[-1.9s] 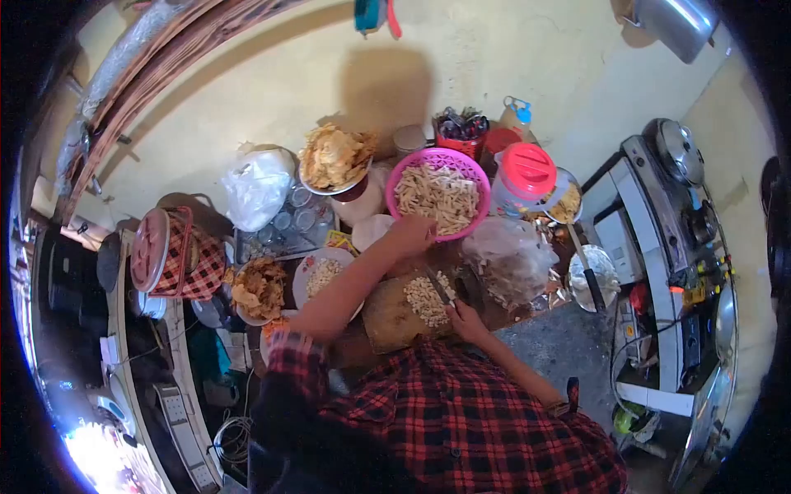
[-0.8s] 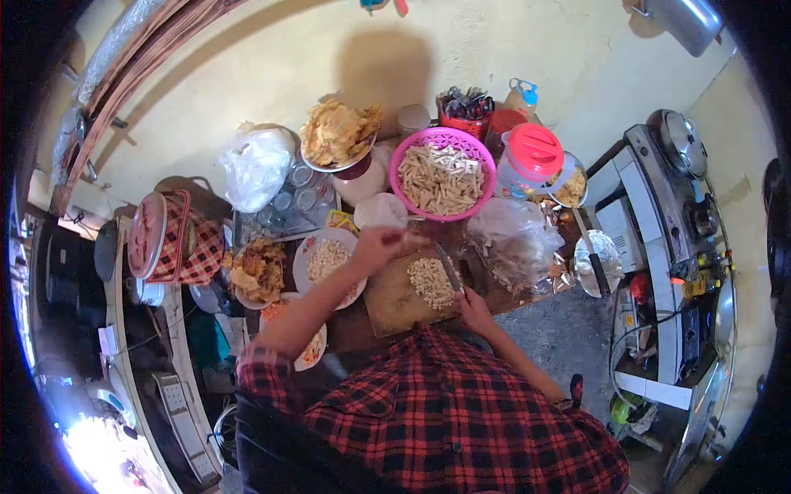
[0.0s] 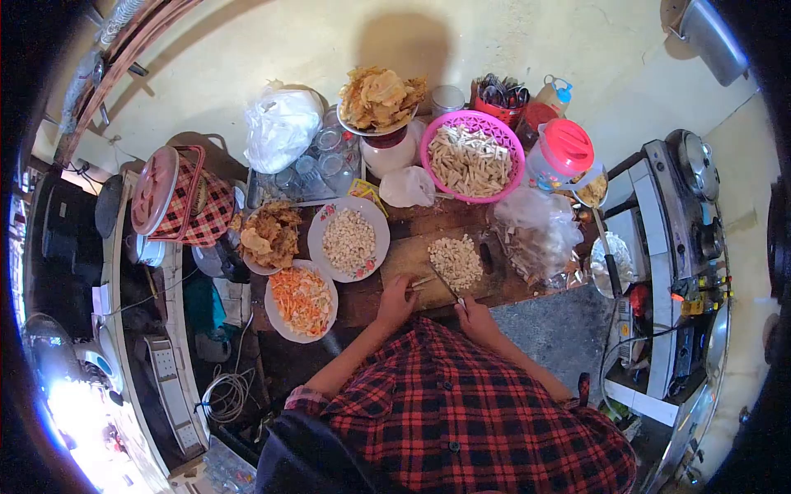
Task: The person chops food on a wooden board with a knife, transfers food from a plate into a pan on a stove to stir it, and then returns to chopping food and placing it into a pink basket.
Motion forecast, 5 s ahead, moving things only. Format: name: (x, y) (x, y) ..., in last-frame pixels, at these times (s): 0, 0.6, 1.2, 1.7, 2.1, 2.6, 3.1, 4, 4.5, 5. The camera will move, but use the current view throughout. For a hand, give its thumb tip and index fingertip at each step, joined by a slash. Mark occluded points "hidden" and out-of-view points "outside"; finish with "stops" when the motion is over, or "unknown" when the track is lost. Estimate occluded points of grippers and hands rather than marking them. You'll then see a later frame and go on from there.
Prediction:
left hand: (416, 292)/(414, 277) (420, 288)/(416, 282) (418, 289)/(412, 280) (424, 282)/(418, 277) (420, 291)/(420, 283) (431, 293)/(431, 286) (428, 292)/(430, 286) (428, 286)/(424, 279) (405, 284)/(403, 278) (419, 292)/(419, 288)

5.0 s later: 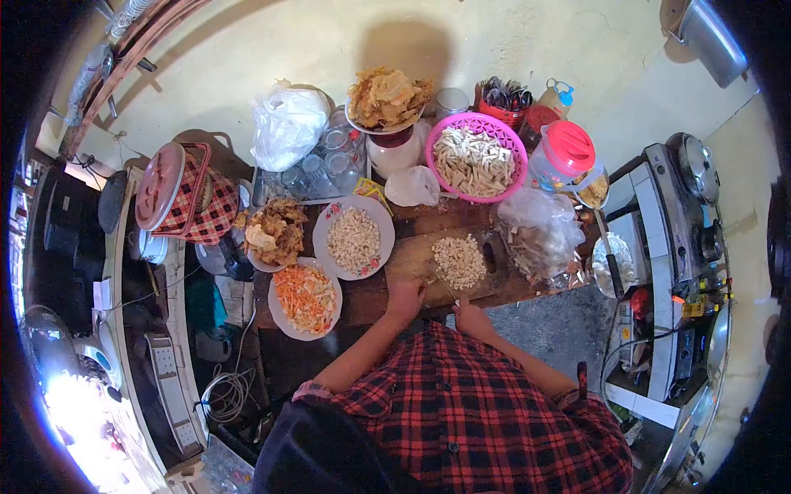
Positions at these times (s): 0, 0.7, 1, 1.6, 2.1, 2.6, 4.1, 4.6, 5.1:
kitchen knife: (447, 291) (445, 292) (443, 290) (443, 293) (440, 293) (437, 295) (432, 296) stops
right hand: (455, 308)/(464, 304) (450, 307)/(460, 304) (446, 304)/(457, 299) (448, 307)/(456, 301) (446, 307)/(456, 301) (444, 308)/(452, 302) (437, 308)/(446, 302) stops

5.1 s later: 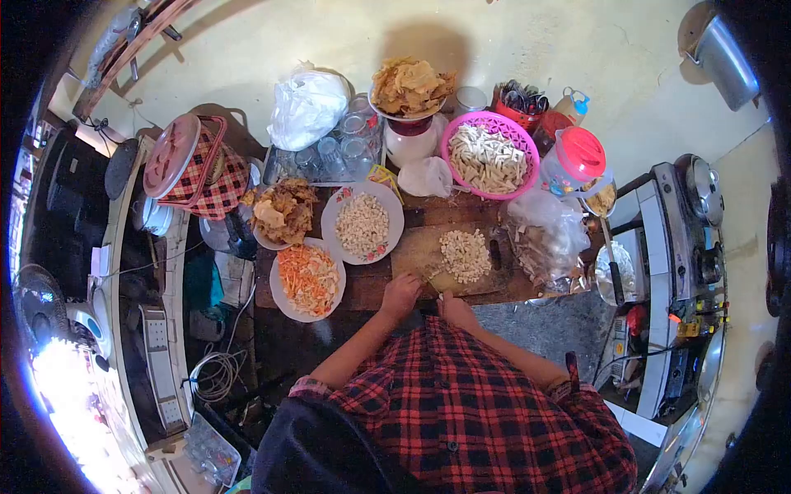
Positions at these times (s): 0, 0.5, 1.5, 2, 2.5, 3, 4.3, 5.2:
kitchen knife: (433, 287) (431, 287) (428, 287) (428, 285) (438, 281) (478, 262) (456, 277) (478, 281)
left hand: (422, 288)/(420, 282) (422, 289)/(422, 284) (421, 289)/(419, 285) (420, 289)/(418, 286) (423, 288)/(420, 284) (450, 269)/(444, 265) (466, 192)/(465, 186) (481, 177)/(480, 174)
right hand: (438, 302)/(446, 295) (439, 301)/(448, 297) (434, 299)/(443, 296) (435, 300)/(444, 298) (442, 296)/(451, 295) (484, 283)/(489, 285) (464, 292)/(470, 294) (482, 297)/(486, 297)

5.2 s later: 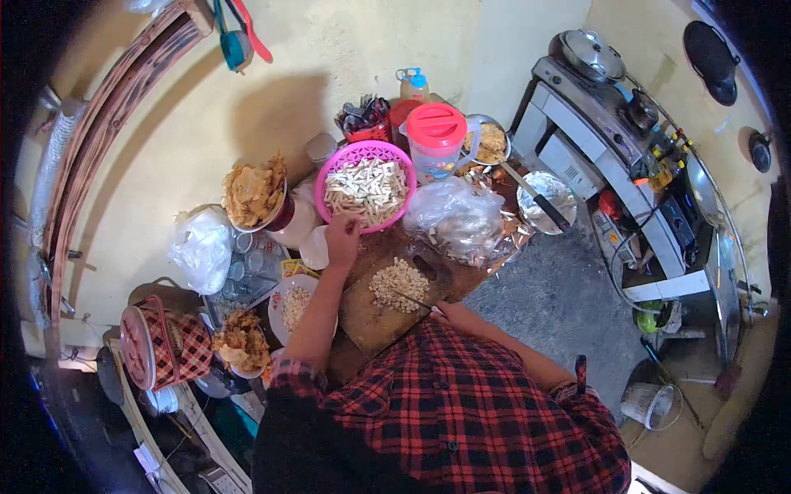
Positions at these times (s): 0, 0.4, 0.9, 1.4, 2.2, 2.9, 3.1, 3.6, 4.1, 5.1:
kitchen knife: (420, 303) (399, 318) (399, 315) (396, 320) (396, 323) (393, 325) (393, 327) (390, 329) (389, 328) (393, 302)
pale food strip: (356, 222) (365, 313) (377, 322) (376, 323) (376, 327) (374, 329) (372, 331) (372, 331) (372, 331) hidden
left hand: (358, 221)/(356, 219) (359, 316)/(355, 313) (380, 328)/(376, 323) (381, 333)/(378, 327) (379, 332)/(378, 328) (376, 332)/(368, 327) (377, 334)/(368, 329) (377, 333)/(366, 331) (377, 334)/(365, 333) (378, 326)/(367, 324)
right hand: (431, 314)/(438, 310) (414, 324)/(422, 323) (412, 325)/(421, 318) (411, 331)/(420, 324) (410, 332)/(416, 324) (404, 333)/(411, 323) (407, 336)/(413, 325) (402, 336)/(409, 327) (402, 337)/(410, 327) (410, 314)/(418, 311)

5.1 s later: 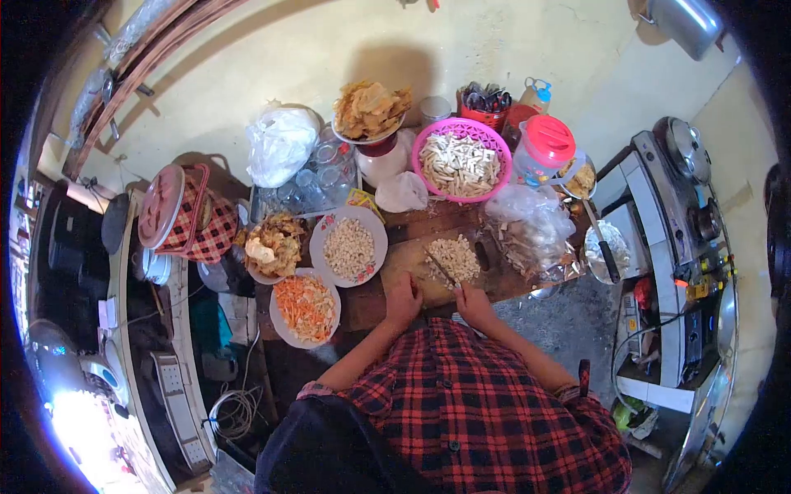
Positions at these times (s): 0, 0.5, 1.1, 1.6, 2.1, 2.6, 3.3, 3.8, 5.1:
kitchen knife: (445, 272) (472, 258) (480, 255) (445, 267) (433, 282) (436, 291) stops
pale food strip: hidden hidden hidden (414, 252) (413, 283) stops
left hand: (419, 288)/(411, 281) (443, 240)/(441, 231) (448, 181)/(447, 177) (413, 257)/(416, 249) (413, 291)/(410, 281) (412, 292)/(416, 286) stops
right hand: (456, 289)/(463, 291) (479, 278)/(481, 282) (484, 270)/(486, 275) (459, 280)/(463, 283) (445, 295)/(452, 297) (443, 305)/(451, 302) (437, 301)/(447, 299) stops

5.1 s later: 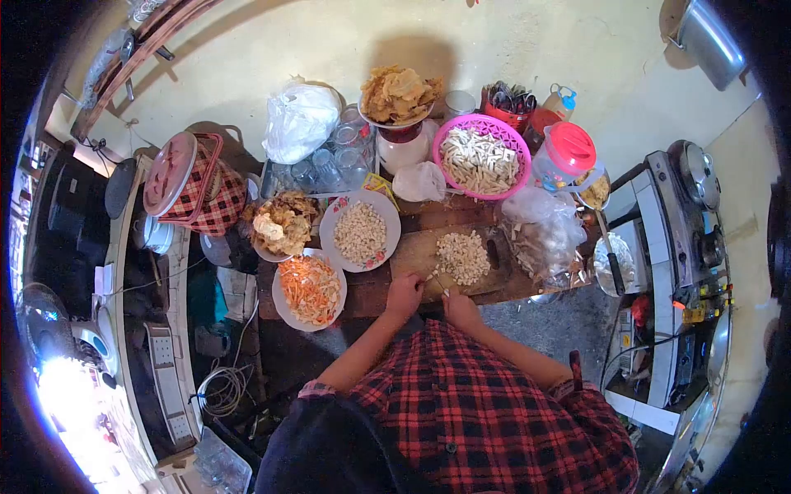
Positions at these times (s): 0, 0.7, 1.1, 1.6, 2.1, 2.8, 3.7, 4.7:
kitchen knife: (440, 284) (435, 285) (433, 285) (431, 283) (431, 287) (446, 272) (488, 266) (501, 276)
left hand: (422, 284)/(422, 279) (421, 283)/(419, 282) (419, 285)/(420, 281) (419, 280)/(412, 278) (418, 282)/(412, 278) (424, 277)/(418, 268) (488, 178)/(479, 168) (483, 161)/(484, 152)
right hand: (443, 297)/(454, 294) (439, 297)/(448, 296) (439, 298)/(448, 294) (437, 298)/(446, 295) (438, 299)/(448, 297) (457, 286)/(464, 286) (497, 277)/(499, 283) (508, 291)/(509, 299)

